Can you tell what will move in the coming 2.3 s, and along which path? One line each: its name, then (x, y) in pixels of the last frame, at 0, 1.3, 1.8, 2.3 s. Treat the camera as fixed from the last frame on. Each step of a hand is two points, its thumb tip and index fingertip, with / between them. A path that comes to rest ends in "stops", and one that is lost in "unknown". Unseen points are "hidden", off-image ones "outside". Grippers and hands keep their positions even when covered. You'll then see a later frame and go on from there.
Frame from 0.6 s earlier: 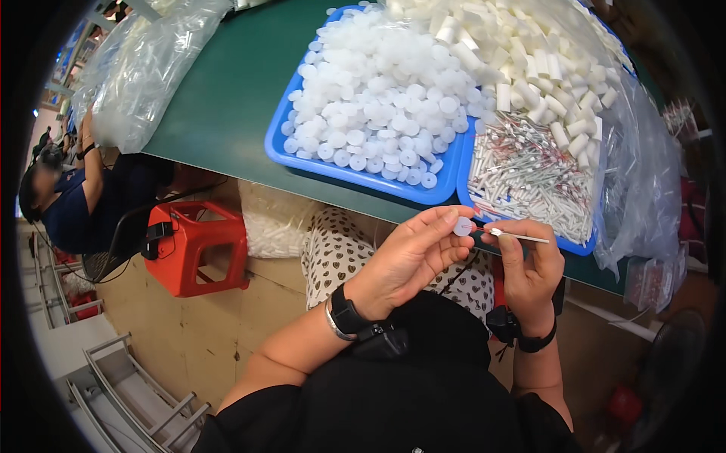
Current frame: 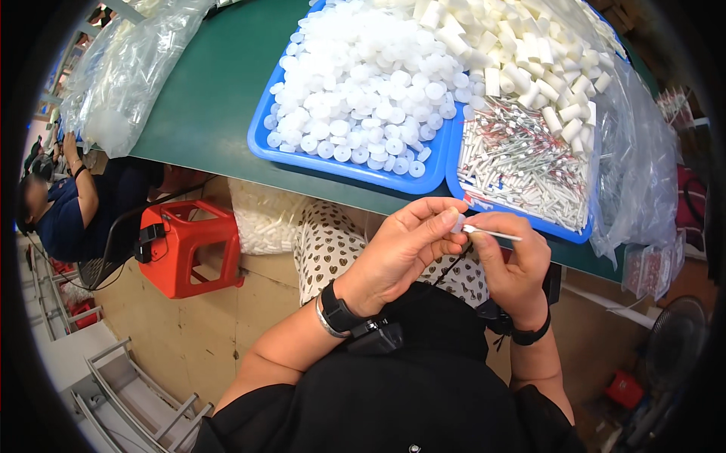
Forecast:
translucent white plastic disc: (458, 224) (441, 209) (441, 208) (432, 198)
thin white stick with a wider tip: (492, 233) (460, 230) (463, 224) (456, 209)
left hand: (444, 208)/(460, 204) (428, 199)/(442, 197) (427, 197)/(442, 192) (415, 190)/(429, 182)
right hand: (474, 232)/(480, 223) (483, 177)/(485, 170) (472, 174)/(483, 174) (489, 195)/(493, 193)

